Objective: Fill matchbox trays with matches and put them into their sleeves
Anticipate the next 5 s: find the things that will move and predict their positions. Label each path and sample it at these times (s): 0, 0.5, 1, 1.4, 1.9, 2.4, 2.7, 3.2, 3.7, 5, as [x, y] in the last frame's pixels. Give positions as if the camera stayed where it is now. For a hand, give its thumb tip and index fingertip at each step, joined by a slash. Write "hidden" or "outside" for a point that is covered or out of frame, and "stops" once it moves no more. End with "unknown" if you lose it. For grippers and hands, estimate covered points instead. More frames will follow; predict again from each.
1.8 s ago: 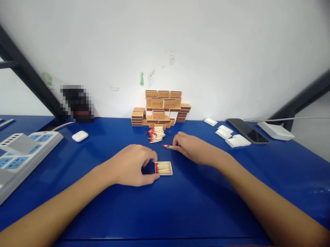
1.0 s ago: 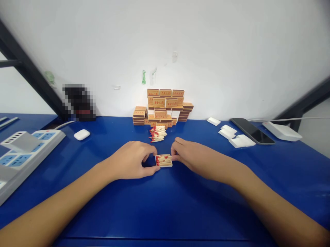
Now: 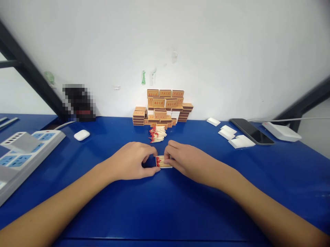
matchbox tray with matches: [164, 162] [164, 162] [163, 162] [164, 162] [165, 165] [165, 164] [165, 165] [165, 164] [165, 173] [164, 168]
small bunch of red-tipped matches: hidden hidden hidden hidden hidden hidden [163, 144] [166, 152] [165, 152] [168, 155]
left hand: [158, 169]/[153, 163] [157, 168]/[154, 163] [158, 168]/[152, 164] [158, 170]/[154, 163] [159, 172]/[155, 166] [159, 172]/[155, 165] [159, 171]/[155, 165] [159, 172]/[155, 165] [158, 181]/[155, 172] [158, 176]/[154, 168]
right hand: [168, 159]/[170, 163] [168, 158]/[169, 162] [165, 163]/[168, 166] [167, 149]/[167, 150] [160, 139]/[161, 136] [162, 142]/[164, 139] [163, 144]/[164, 141] [164, 143]/[162, 143] [166, 162]/[167, 153] [171, 153]/[175, 156]

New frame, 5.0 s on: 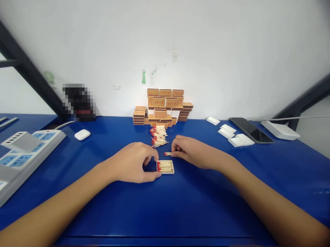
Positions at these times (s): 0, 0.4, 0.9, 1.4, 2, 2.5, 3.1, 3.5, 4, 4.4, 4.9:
small bunch of red-tipped matches: [169, 154] [169, 152] [163, 162] [164, 163] [164, 164] hidden hidden hidden hidden hidden hidden
right hand: [172, 152]/[175, 155] [171, 153]/[176, 156] [169, 164]/[172, 166] [168, 165]/[172, 167] [166, 161]/[173, 164] [166, 163]/[168, 167] [171, 164]/[173, 168] [166, 165]/[170, 169] [166, 169]/[170, 171] [167, 164]/[170, 167] [169, 162]/[172, 166]

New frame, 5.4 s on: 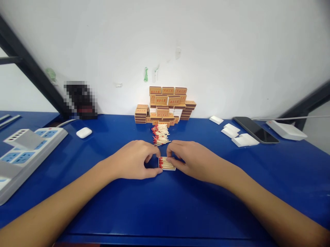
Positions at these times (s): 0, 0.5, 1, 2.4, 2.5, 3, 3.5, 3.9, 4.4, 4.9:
right hand: [172, 159]/[173, 161] [171, 160]/[174, 165] [170, 162]/[171, 165] [170, 162]/[172, 166] [170, 162]/[172, 167] [170, 165]/[174, 169] [170, 164]/[174, 169] [169, 165]/[175, 169] [173, 163]/[177, 168] [171, 163]/[177, 166]

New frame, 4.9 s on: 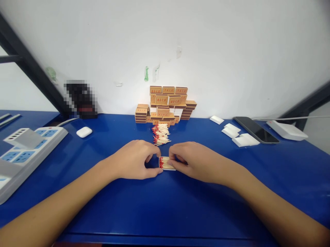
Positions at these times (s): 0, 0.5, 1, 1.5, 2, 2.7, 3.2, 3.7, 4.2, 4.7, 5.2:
matchbox tray with matches: [167, 163] [166, 164] [166, 164] [167, 164] [169, 160] [167, 151] [166, 153] [166, 153] [166, 153] [166, 153] [174, 155]
brown matchbox sleeve: [191, 102] [191, 102] [191, 102] [191, 102] [191, 102] [191, 102] [192, 100] [217, 97] [167, 132] [158, 145] [161, 150]
left hand: [161, 170]/[159, 163] [160, 170]/[158, 163] [161, 170]/[158, 164] [161, 170]/[158, 163] [162, 167]/[158, 161] [161, 158]/[161, 149] [160, 159]/[159, 150] [161, 151]/[159, 141] [161, 144]/[160, 131] [160, 148]/[159, 141] [152, 152]/[155, 148]
right hand: [172, 163]/[178, 166] [167, 162]/[177, 166] [167, 163]/[175, 165] [168, 164]/[176, 166] [226, 125]/[233, 127] [199, 108]/[200, 106] [193, 102]/[195, 108] [214, 99]/[216, 105] [172, 136]/[175, 141] [172, 143]/[175, 143] [183, 155]/[171, 147]

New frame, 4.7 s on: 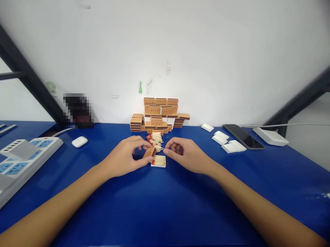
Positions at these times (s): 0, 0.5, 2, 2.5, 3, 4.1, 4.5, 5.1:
matchbox tray with matches: [158, 161] [166, 163] [170, 156] [168, 150] [168, 143] [158, 146] [158, 151] [131, 115]
brown matchbox sleeve: [150, 154] [153, 158] [154, 156] [154, 151] [154, 146] [158, 146] [158, 151] [131, 114]
left hand: [153, 157]/[152, 150] [145, 161]/[148, 156] [151, 163]/[150, 152] [151, 160]/[150, 147] [151, 154]/[150, 143] [154, 153]/[154, 140] [154, 156]/[155, 144] [131, 115]/[127, 111]
right hand: [164, 151]/[167, 152] [175, 163]/[164, 155] [176, 160]/[173, 154] [174, 154]/[170, 147] [174, 147]/[171, 140] [162, 154]/[158, 138] [162, 158]/[155, 137] [173, 145]/[166, 135]

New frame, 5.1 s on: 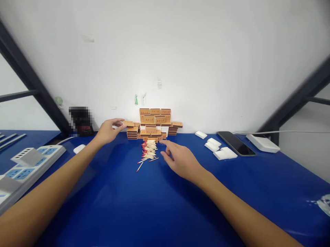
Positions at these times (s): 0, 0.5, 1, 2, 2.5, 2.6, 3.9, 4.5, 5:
white matchbox tray: hidden hidden [214, 147] [166, 162] [153, 173] stops
white matchbox tray: hidden [217, 142] [217, 142] [163, 152] [157, 155] [157, 156] hidden [169, 150] [169, 150]
small bunch of red-tipped matches: hidden hidden hidden hidden hidden hidden [158, 153] [152, 172] [150, 174]
left hand: [128, 125]/[125, 121] [133, 124]/[129, 123] [129, 138]/[127, 135] [142, 160]/[143, 157] [150, 183]/[146, 167] [151, 185]/[149, 169] [148, 180]/[145, 173] [147, 179]/[144, 174] [148, 179]/[142, 175]
right hand: [165, 152]/[159, 143] [167, 150]/[164, 153] [182, 136]/[180, 138] [166, 167]/[171, 160] [161, 162]/[161, 159] [164, 160]/[163, 158] [160, 155]/[165, 157] [152, 173]/[158, 177] [153, 171]/[156, 176]

